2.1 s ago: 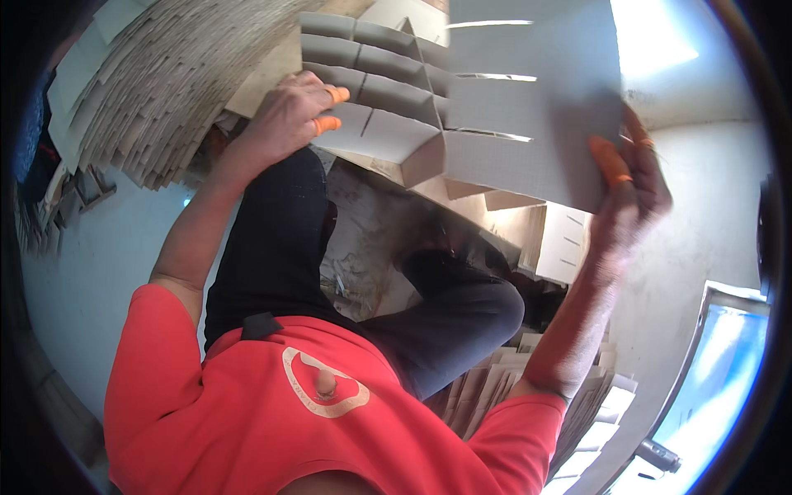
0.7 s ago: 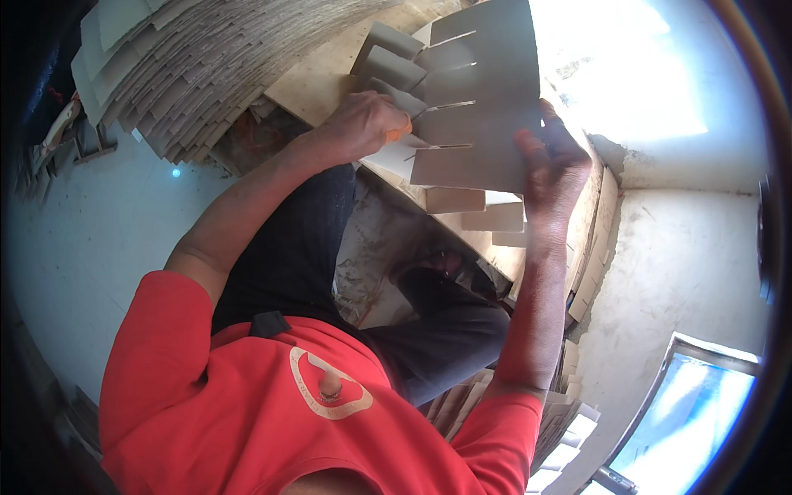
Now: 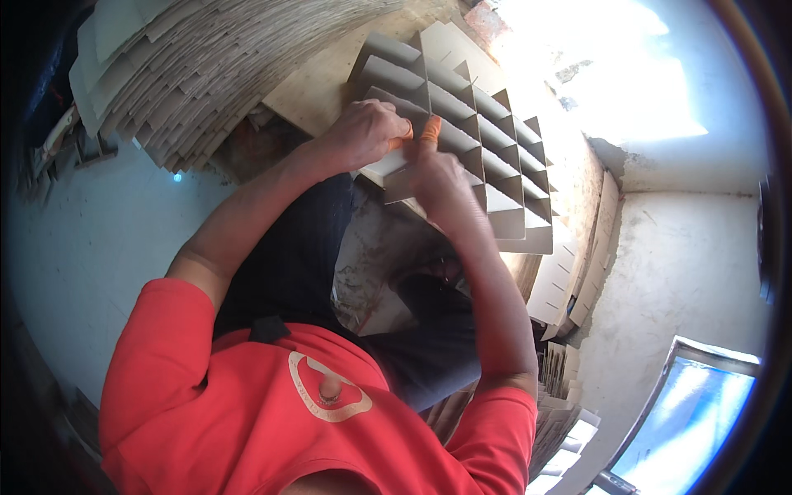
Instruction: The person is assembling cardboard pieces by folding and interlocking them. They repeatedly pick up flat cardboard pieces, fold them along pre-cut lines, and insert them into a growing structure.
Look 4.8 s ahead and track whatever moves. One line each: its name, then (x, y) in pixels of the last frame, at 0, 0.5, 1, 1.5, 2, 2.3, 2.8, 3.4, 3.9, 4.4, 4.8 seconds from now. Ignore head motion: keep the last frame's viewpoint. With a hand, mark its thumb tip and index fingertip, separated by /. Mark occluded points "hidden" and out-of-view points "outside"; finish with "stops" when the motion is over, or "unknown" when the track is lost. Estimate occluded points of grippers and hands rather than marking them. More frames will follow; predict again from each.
cardboard divider grid: (455, 142) (453, 143) (483, 170) (567, 422) (485, 463) (502, 455) (502, 455) (502, 455) hidden hidden hidden
short slotted cardboard piece: hidden hidden (550, 271) (550, 271) (550, 271) (550, 271) (550, 271) (569, 261) (608, 240) (574, 197) (575, 193)
long slotted cardboard strip: hidden hidden (503, 112) (503, 112) (503, 112) (503, 112) (503, 112) (503, 112) (490, 96) (483, 98) (482, 118)
left hand: (398, 143)/(403, 135) (405, 122)/(458, 70) (422, 94)/(440, 91) (504, 253)/(551, 248) (497, 285)/(534, 285) (482, 274)/(513, 272) (476, 218)/(495, 207) (486, 125)/(494, 106) (488, 121)/(490, 119) (495, 131)/(506, 130) (488, 155)/(506, 151)
right hand: (426, 175)/(445, 121) (512, 133)/(539, 136) (475, 168)/(506, 135) (537, 465)/(566, 453) (455, 489)/(468, 485) (455, 485)/(473, 485) (538, 311)/(545, 319) (557, 305)/(560, 310) (588, 278)/(591, 276) (557, 217)/(550, 222) (554, 213)/(546, 217)

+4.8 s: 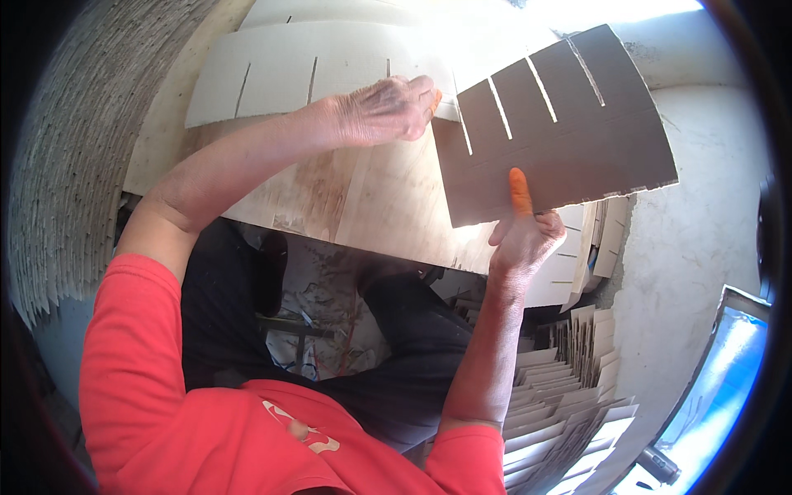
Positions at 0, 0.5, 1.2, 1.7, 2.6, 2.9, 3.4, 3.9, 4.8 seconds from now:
short slotted cardboard piece: (554, 130) (553, 119) (536, 124) (542, 111) (550, 138) (548, 135) (547, 131) (541, 126) (562, 137)
long slotted cardboard strip: (322, 74) (329, 140) (343, 153) (344, 170) (373, 153) (369, 155) (359, 152) (356, 154) (357, 158)
long slotted cardboard strip: (334, 12) (334, 12) (337, 30) (342, 63) hidden hidden hidden hidden hidden
long slotted cardboard strip: hidden hidden hidden (354, 16) (354, 16) (354, 28) (348, 20) (346, 33) (373, 110)
left hand: (400, 110)/(426, 93) (403, 203)/(410, 186) (400, 62)/(414, 56) (414, 109)/(445, 93) (412, 66)/(412, 26) (396, 59)/(397, 51) (424, 45)/(425, 36) (418, 47)/(443, 31) (450, 200)/(468, 178)
right hand: (522, 177)/(510, 186) (501, 171)/(499, 166) (488, 163)/(481, 176) (484, 158)/(475, 175) (519, 177)/(519, 179) (517, 203)/(512, 189) (512, 214)/(504, 192) (504, 178)/(501, 172) (543, 177)/(544, 184)

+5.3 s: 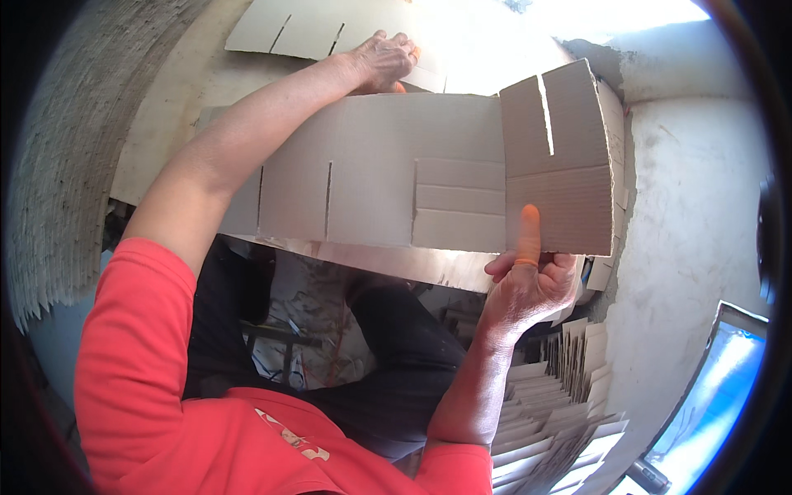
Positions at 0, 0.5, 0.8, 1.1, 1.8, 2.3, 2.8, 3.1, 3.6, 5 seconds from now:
short slotted cardboard piece: (557, 163) (548, 151) (544, 147) (559, 148) (451, 213) (465, 220) (475, 248) (477, 239) (473, 238) hidden
long slotted cardboard strip: (359, 173) (352, 170) (347, 172) (340, 190) (297, 206) (332, 220) (333, 235) (338, 229) (336, 238) hidden
long slotted cardboard strip: hidden hidden hidden hidden (313, 163) (343, 179) (368, 203) (357, 191) (343, 184) hidden
long slotted cardboard strip: hidden hidden hidden hidden (165, 326) (268, 301) (332, 444) (305, 352) (278, 327) hidden
long slotted cardboard strip: (334, 35) (333, 18) (347, 17) (321, 33) (208, 128) (271, 114) (272, 139) (283, 125) (277, 117) hidden
cardboard divider grid: hidden hidden hidden hidden (304, 157) (334, 181) (338, 200) (337, 191) (333, 190) (264, 190)
short slotted cardboard piece: (553, 280) (553, 280) (553, 280) (553, 280) (553, 280) (553, 280) (553, 280) (561, 284) (549, 254) (463, 344)
left hand: (402, 77)/(404, 56) (431, 38)/(452, 23) (434, 58)/(461, 43) (434, 94)/(465, 76) (343, 106)/(341, 59) (304, 130)/(282, 119) (329, 173)/(361, 128) (290, 198)/(305, 162) (280, 210)/(284, 188) (297, 237)/(301, 223)
right hand: (536, 213)/(526, 232) (515, 217)/(520, 210) (511, 211)/(530, 195) (520, 208)/(608, 209) (451, 122)/(463, 88) (509, 283)/(563, 278) (506, 279)/(519, 284) (513, 282)/(521, 290) (519, 273)/(524, 278) (544, 307)/(619, 240)

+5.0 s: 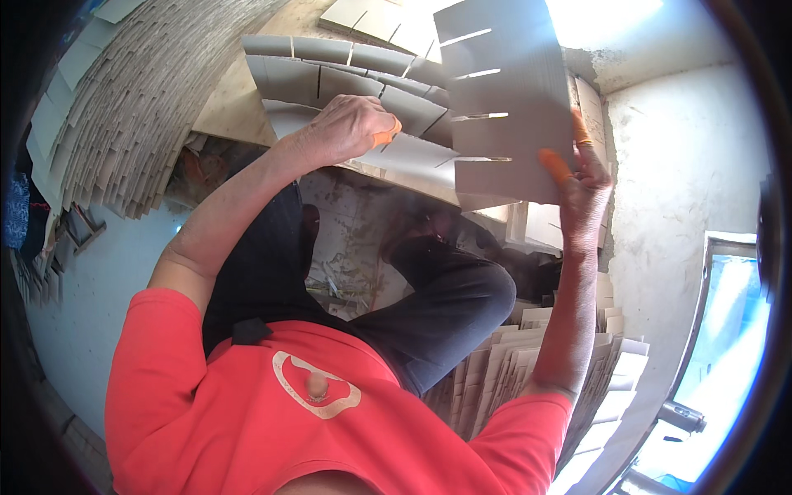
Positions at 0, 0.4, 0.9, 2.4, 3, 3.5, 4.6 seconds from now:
cardboard divider grid: (371, 105) (369, 107) (366, 111) (407, 118) (413, 122) (408, 121) (351, 104)
short slotted cardboard piece: (507, 105) (494, 102) (465, 102) (456, 127) (456, 133) (450, 128) hidden
short slotted cardboard piece: hidden hidden hidden (556, 181) (572, 155) (545, 165) (430, 70)
left hand: (389, 137)/(392, 128) (372, 97)/(370, 98) (376, 105)/(370, 106) (424, 116)/(438, 76) (382, 123)/(395, 86) (344, 126)/(353, 87) (347, 120)/(356, 112)
right hand: (544, 155)/(571, 112) (536, 152)/(557, 108) (519, 144)/(526, 93) (534, 203)/(565, 203) (567, 221)/(570, 218) (551, 220)/(559, 217) (487, 113)/(490, 56)

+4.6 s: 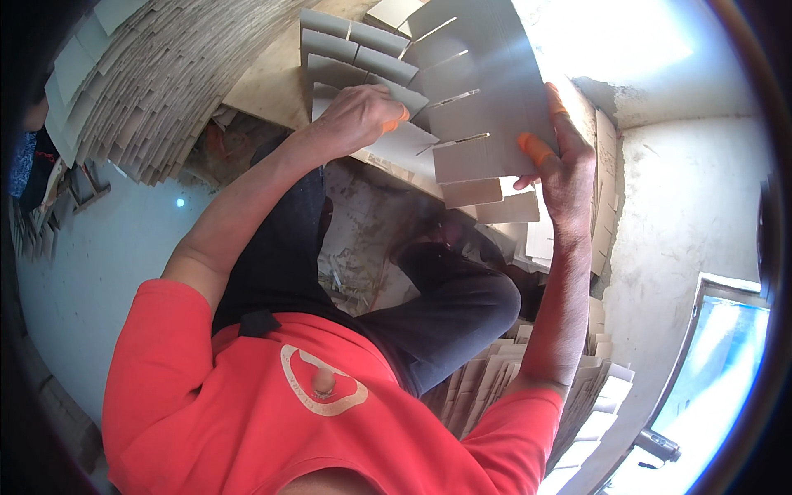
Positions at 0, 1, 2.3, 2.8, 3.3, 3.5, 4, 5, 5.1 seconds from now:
cardboard divider grid: (396, 105) (424, 111) (389, 99) (385, 97) (408, 105) (420, 102) (416, 107) (449, 138) (488, 169)
short slotted cardboard piece: (483, 89) (430, 106) hidden hidden hidden hidden hidden hidden hidden
short slotted cardboard piece: hidden (560, 226) (512, 83) (417, 48) (382, 61) (370, 73) (376, 85) hidden hidden
left hand: (390, 120)/(400, 114) (394, 120)/(406, 106) (345, 104)/(355, 82) (336, 98)/(359, 90) (347, 93)/(360, 85) (353, 96)/(360, 87) (374, 85)/(380, 13) (349, 62)/(368, 43) (379, 78)/(412, 62)
right hand: (530, 140)/(541, 88) (461, 147)/(467, 108) (567, 138)/(590, 100) (478, 90)/(489, 50) (425, 62)/(419, 62) (400, 115)/(398, 97) (493, 75)/(524, 71) (440, 146)/(444, 115) (470, 178)/(485, 124)

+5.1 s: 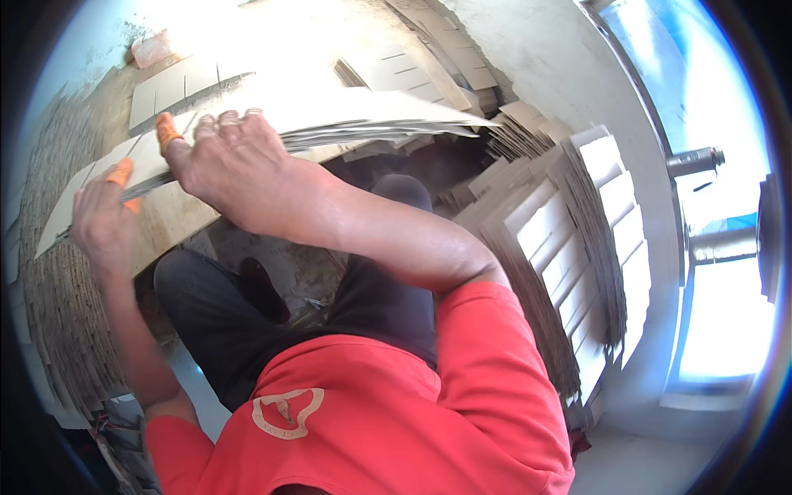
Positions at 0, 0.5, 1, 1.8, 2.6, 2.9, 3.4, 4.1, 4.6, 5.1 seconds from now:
cardboard divider grid: (266, 130) (557, 251) (567, 246) (567, 246) (567, 246) (567, 246) hidden hidden hidden hidden
short slotted cardboard piece: (396, 72) (396, 72) (396, 72) (396, 72) (381, 65) (327, 23) (309, 41) (301, 48) (305, 35) (297, 36)
long slotted cardboard strip: (186, 84) (186, 84) (186, 84) (186, 84) (186, 84) (186, 84) (186, 84) (178, 102) (181, 121) (194, 136)
left hand: (134, 187)/(131, 158) (310, 199)/(317, 153) (310, 205)/(311, 171) (227, 206)/(218, 181) (243, 161)/(236, 140) (269, 94)/(267, 92) (245, 85)/(237, 83) (228, 85)/(223, 84) (238, 99)/(243, 83) (261, 128)/(265, 113)
right hand: (226, 168)/(191, 129) (573, 314)/(584, 294) (559, 318)/(575, 304) (384, 121)/(400, 115) (402, 103)/(415, 102) (361, 44)/(365, 44) (324, 53)/(327, 52) (312, 59)/(314, 64) (313, 66)/(311, 60) (296, 64)/(299, 69)

